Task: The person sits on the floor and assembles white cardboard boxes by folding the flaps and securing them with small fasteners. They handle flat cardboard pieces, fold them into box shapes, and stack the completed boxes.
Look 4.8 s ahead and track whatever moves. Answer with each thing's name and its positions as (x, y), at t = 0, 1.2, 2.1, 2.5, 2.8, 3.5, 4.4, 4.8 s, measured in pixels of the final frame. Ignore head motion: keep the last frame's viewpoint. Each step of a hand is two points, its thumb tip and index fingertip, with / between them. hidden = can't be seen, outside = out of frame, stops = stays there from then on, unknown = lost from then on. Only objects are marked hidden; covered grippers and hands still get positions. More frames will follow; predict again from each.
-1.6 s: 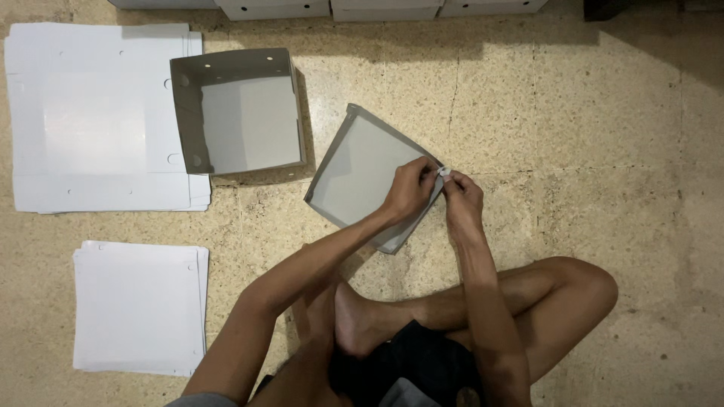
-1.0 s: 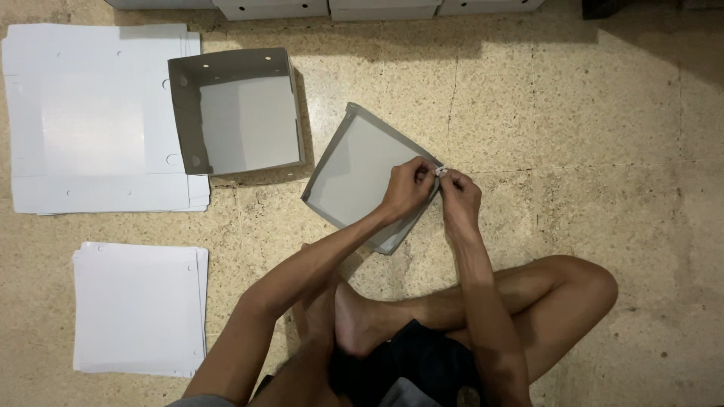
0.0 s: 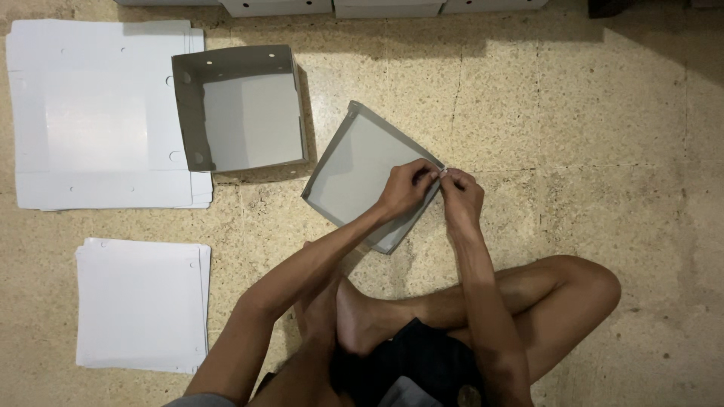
shallow grey cardboard box lid: (373, 176) (367, 177) (365, 178) (364, 179) (363, 178) (364, 187) stops
left hand: (436, 174)/(439, 173) (434, 173)/(437, 171) (429, 175)/(432, 169) (427, 173)/(428, 170) (424, 172)/(427, 171) (420, 178)/(430, 174) (427, 176)/(425, 173) (426, 171)/(423, 178)

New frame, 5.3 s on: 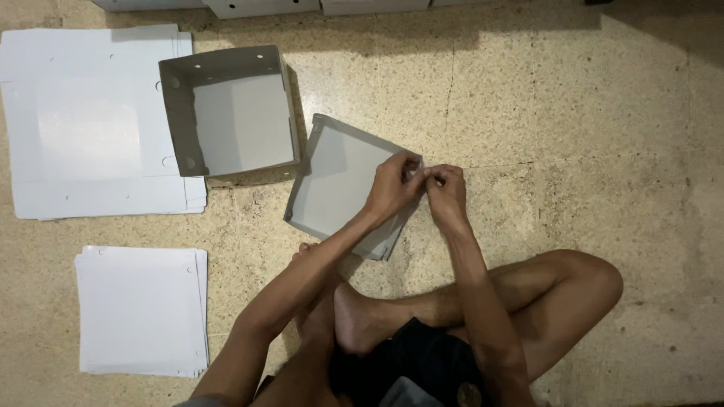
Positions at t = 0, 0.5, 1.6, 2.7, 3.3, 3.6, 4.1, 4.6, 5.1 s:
left hand: (428, 169)/(420, 162) (422, 168)/(419, 157) (409, 170)/(413, 170) (413, 177)/(414, 171) (412, 173)/(418, 169) (410, 171)/(414, 171) (412, 171)/(412, 173) (418, 172)/(409, 175) (424, 172)/(412, 166)

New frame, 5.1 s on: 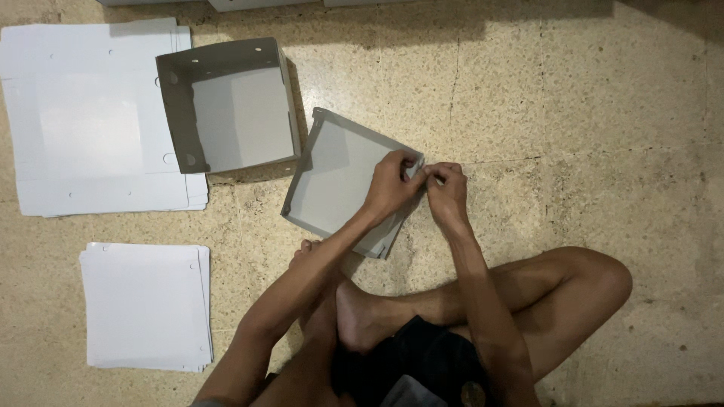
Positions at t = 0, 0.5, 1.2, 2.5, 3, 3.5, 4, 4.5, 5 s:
left hand: (428, 169)/(416, 163) (410, 160)/(415, 159) (415, 165)/(419, 165) (419, 178)/(419, 177) (418, 180)/(420, 176) (417, 182)/(418, 178) (416, 186)/(423, 184) (411, 185)/(418, 180) (410, 186)/(415, 182)
right hand: (430, 171)/(424, 172) (422, 177)/(435, 158) (429, 181)/(424, 169) (422, 180)/(425, 175) (417, 179)/(427, 169) (414, 180)/(426, 172) stops

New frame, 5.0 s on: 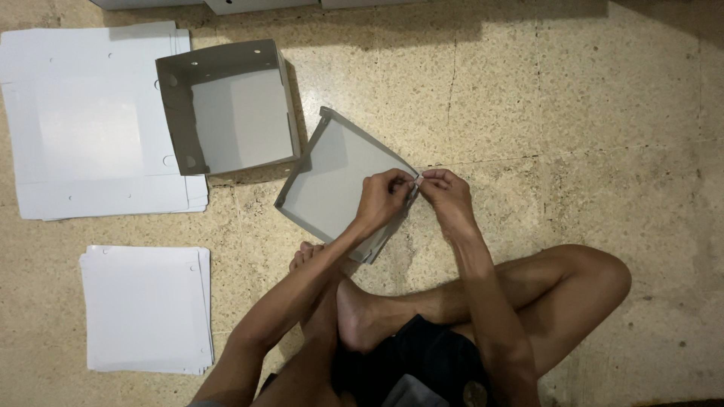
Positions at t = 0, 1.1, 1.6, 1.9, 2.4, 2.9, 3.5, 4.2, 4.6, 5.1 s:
left hand: (409, 185)/(414, 180) (408, 184)/(413, 180) (413, 185)/(416, 181) (414, 180)/(413, 181) (412, 183)/(411, 180) (421, 176)/(416, 172) (408, 171)/(409, 172) (406, 176)/(412, 174) (405, 180)/(411, 177) (405, 183)/(410, 178)

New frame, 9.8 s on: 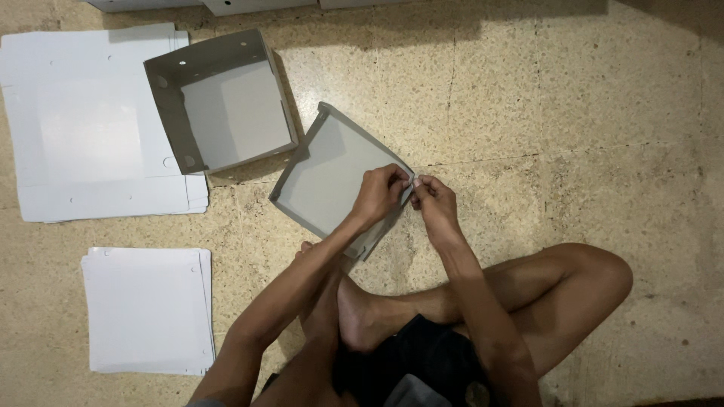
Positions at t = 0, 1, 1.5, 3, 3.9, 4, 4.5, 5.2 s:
left hand: (407, 182)/(409, 180) (410, 183)/(409, 182) (412, 179)/(408, 180) (409, 175)/(409, 177) (404, 183)/(407, 180) (406, 183)/(410, 182) (405, 185)/(408, 181) (417, 184)/(424, 179)

